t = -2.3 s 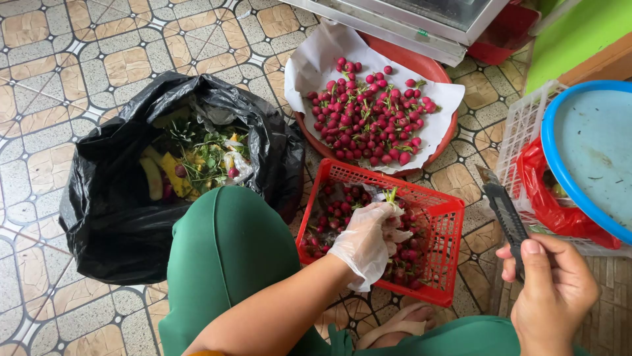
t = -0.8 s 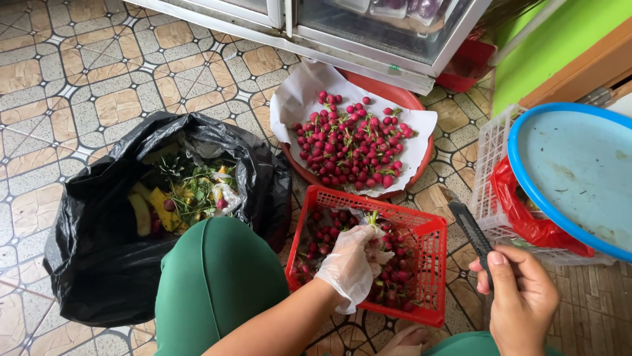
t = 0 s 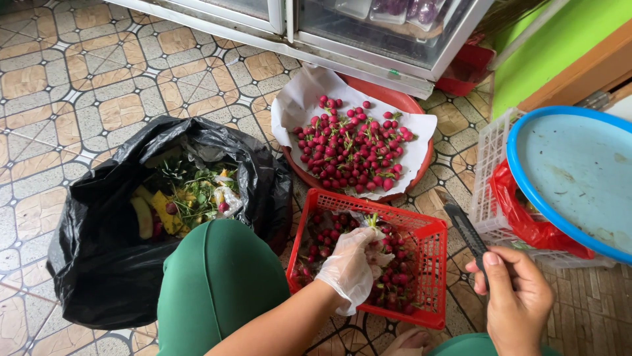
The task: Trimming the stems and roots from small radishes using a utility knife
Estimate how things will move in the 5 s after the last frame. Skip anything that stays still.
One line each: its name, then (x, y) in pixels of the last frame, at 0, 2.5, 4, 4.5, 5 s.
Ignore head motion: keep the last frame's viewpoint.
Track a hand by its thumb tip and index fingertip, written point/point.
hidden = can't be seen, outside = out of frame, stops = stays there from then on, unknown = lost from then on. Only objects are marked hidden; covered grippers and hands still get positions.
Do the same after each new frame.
left hand: (375, 233)/(379, 237) (334, 249)/(332, 246) (326, 281)/(319, 275) (354, 255)/(350, 253) (400, 251)/(404, 235)

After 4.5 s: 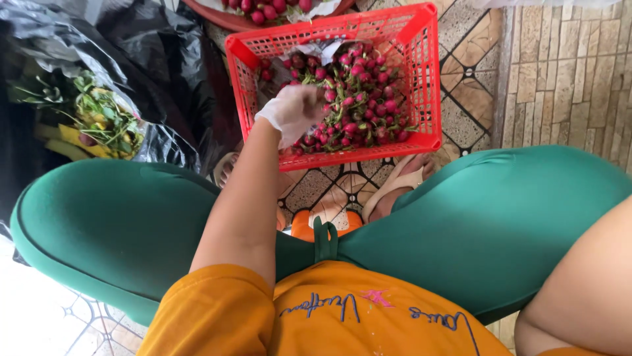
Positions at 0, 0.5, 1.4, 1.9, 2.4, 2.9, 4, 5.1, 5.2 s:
black utility knife: hidden hidden (367, 105) (332, 109) (337, 94) (340, 98) (340, 93) (339, 96) (336, 98)
small round red radish: hidden (358, 81) (290, 95) (249, 90) (263, 83) (283, 80) (271, 82) (286, 85) (291, 87)
left hand: (317, 113)/(313, 111) (359, 96)/(362, 66) (300, 112)/(297, 75) (262, 104)/(257, 80) (276, 98)/(260, 61) (303, 89)/(283, 57) (280, 93)/(268, 58) (300, 95)/(284, 57) (304, 89)/(288, 54)

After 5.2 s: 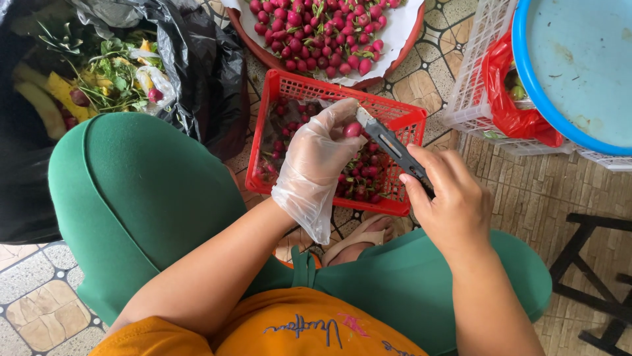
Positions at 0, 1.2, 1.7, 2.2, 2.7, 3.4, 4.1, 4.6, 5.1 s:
black utility knife: (393, 149) (395, 150) (407, 145) (398, 148) (405, 143) (405, 152) (403, 155) (414, 148) (410, 152)
small round red radish: (353, 130) (353, 131) (352, 123) (349, 116) (349, 120) (351, 123) (351, 128) (354, 134) (343, 140)
left hand: (363, 135)/(360, 107) (364, 139)/(358, 103) (345, 120)/(350, 108) (351, 112)/(352, 112) (348, 110)/(352, 123) (357, 130)/(362, 118) (356, 142)/(353, 139) (354, 149)/(372, 126) (341, 144)/(370, 120)
right hand: (407, 173)/(411, 148) (408, 174)/(413, 149) (426, 168)/(418, 149) (421, 171)/(410, 151) (430, 168)/(417, 149) (428, 169)/(415, 151) (428, 174)/(414, 157) (440, 170)/(426, 152) (436, 174)/(423, 158)

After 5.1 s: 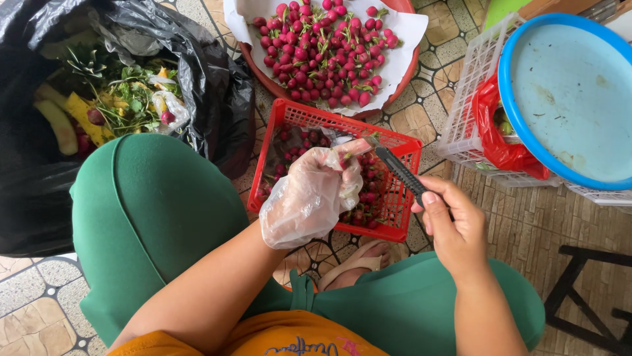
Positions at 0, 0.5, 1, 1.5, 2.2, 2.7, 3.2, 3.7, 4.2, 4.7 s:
black utility knife: (405, 175) (407, 181) (404, 184) (404, 185) (401, 182) (403, 184) (405, 188) (428, 180) (408, 176) (437, 162)
small round red radish: (344, 161) (354, 146) (351, 150) (351, 149) (353, 152) (355, 153) (354, 158) (339, 170) (324, 169) hidden
left hand: (342, 165)/(369, 144) (353, 157)/(369, 141) (357, 152)/(366, 135) (359, 154)/(367, 138) (361, 155)/(373, 142) (356, 158)/(374, 146) (354, 170)/(370, 146) (336, 178)/(374, 150) (332, 158)/(334, 156) (332, 46)/(316, 52)
right hand: (429, 196)/(417, 180) (424, 201)/(418, 184) (422, 202)/(415, 186) (420, 201)/(412, 186) (423, 198)/(412, 185) (422, 201)/(414, 186) (423, 200)/(413, 186) (444, 205)/(438, 187) (424, 194)/(422, 179) (449, 180)/(444, 167)

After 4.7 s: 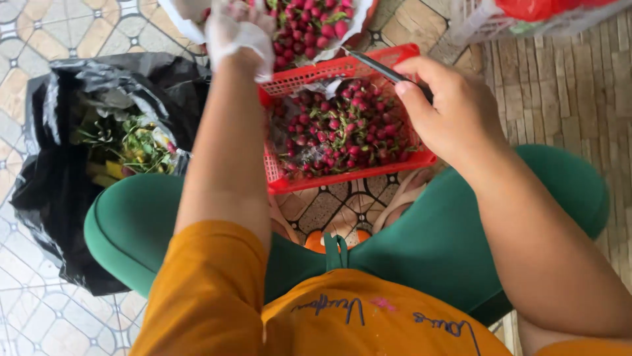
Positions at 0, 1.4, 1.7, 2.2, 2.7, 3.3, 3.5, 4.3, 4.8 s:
black utility knife: (385, 72) (394, 84) (387, 82) (397, 85) stops
left hand: (240, 7)/(232, 22) (311, 181)/(311, 174) (331, 173)/(321, 169) (315, 186)/(302, 153) (348, 139)/(358, 119) (327, 180)/(325, 180) (356, 168)/(348, 174) (355, 146)/(364, 137) (359, 152)/(361, 148)

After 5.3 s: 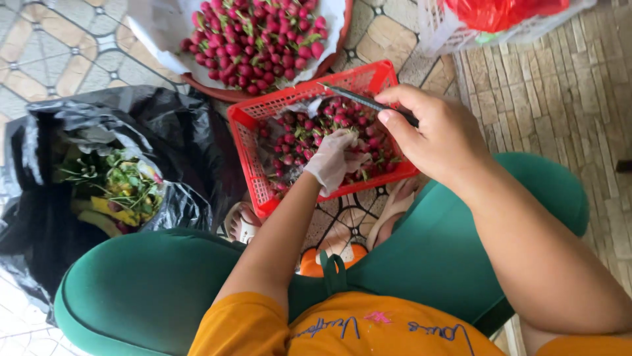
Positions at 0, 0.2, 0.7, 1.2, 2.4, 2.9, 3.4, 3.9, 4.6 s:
black utility knife: (371, 104) (387, 92) (385, 119) (359, 109) (334, 129) (334, 132) (322, 136) (346, 125) (359, 123)
small red radish with green stem: (352, 141) (349, 119) (263, 133) (250, 107) (256, 115) (251, 124) (246, 124) (234, 131) (263, 119)
left hand: (358, 154)/(357, 148) (341, 112)/(349, 105) (277, 154)/(275, 103) (248, 106)/(265, 91) (272, 134)/(263, 102) (249, 123)/(262, 115) (236, 116)/(250, 118) (232, 125)/(253, 118) (248, 123)/(266, 102)
right hand: (387, 117)/(380, 105) (401, 108)/(391, 89) (406, 138)/(395, 116) (387, 114)/(375, 108) (355, 146)/(346, 126) (355, 149)/(347, 130) (346, 154)/(335, 138) (368, 143)/(358, 125) (373, 141)/(375, 122)

